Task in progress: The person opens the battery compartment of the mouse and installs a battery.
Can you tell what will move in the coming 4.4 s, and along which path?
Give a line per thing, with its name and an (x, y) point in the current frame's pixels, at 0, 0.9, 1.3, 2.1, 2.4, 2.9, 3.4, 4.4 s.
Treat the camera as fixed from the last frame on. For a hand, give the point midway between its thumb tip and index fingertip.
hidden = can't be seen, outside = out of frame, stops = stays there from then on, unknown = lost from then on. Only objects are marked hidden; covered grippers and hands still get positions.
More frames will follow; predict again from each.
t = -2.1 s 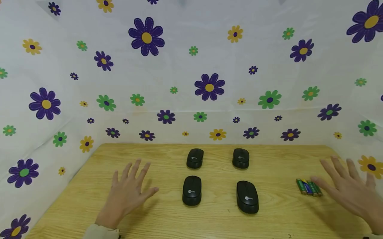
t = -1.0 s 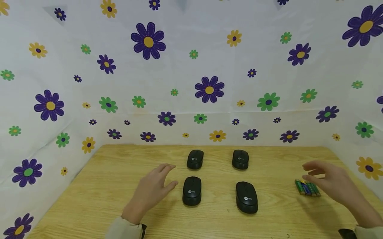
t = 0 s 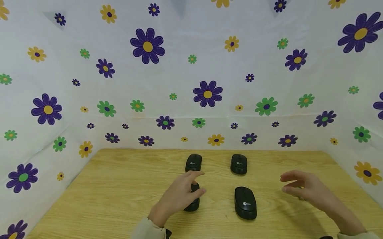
black wireless mouse: (245, 202) (245, 202) (245, 202) (245, 202) (245, 202) (246, 201) (243, 196) (242, 195)
left hand: (207, 179) (220, 180) (227, 182) (233, 188) (235, 188) (237, 192) (236, 190) (234, 187)
right hand: (279, 180) (266, 184) (263, 186) (256, 188) (255, 190) (251, 194) (248, 190) (248, 188)

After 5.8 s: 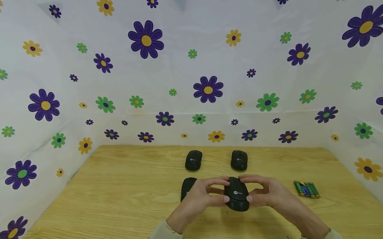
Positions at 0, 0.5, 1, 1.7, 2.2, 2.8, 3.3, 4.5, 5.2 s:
right hand: (241, 183) (242, 182) (239, 187) (239, 182) (237, 175) (234, 179) (235, 179) (233, 178) (233, 176)

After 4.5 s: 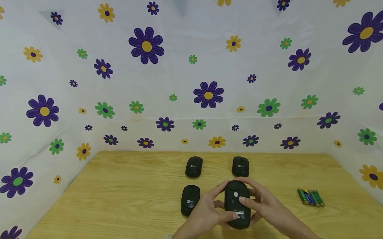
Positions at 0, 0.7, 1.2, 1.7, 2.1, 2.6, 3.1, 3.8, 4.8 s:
black battery cover: (242, 187) (242, 184) (247, 176) (255, 176) (259, 177) (262, 179) (264, 182) (264, 190) (263, 194)
right hand: (234, 185) (235, 183) (244, 173) (252, 170) (256, 172) (261, 175) (262, 176) (264, 186) (274, 183)

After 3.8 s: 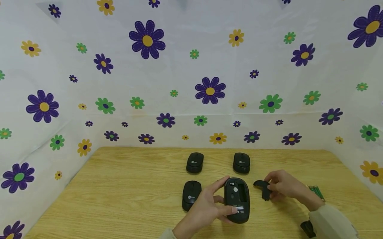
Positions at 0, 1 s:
right hand: (265, 183) (275, 179)

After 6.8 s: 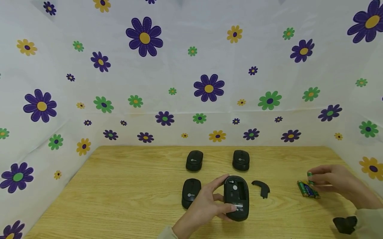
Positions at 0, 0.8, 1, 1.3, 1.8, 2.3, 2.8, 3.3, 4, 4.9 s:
green AA battery: hidden (297, 175) (295, 174) (291, 173) (283, 173) (276, 175) (268, 175) (262, 176) (252, 179) (243, 183)

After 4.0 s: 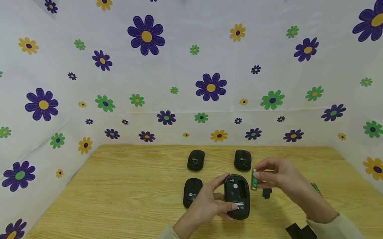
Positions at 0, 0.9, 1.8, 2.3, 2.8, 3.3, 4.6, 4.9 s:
green AA battery: (254, 179) (245, 184) (241, 188) (241, 188) (241, 187) (241, 188) (243, 189) (246, 189)
right hand: (252, 171) (245, 175) (243, 176) (239, 176) (236, 177) (236, 177) (238, 179) (241, 177)

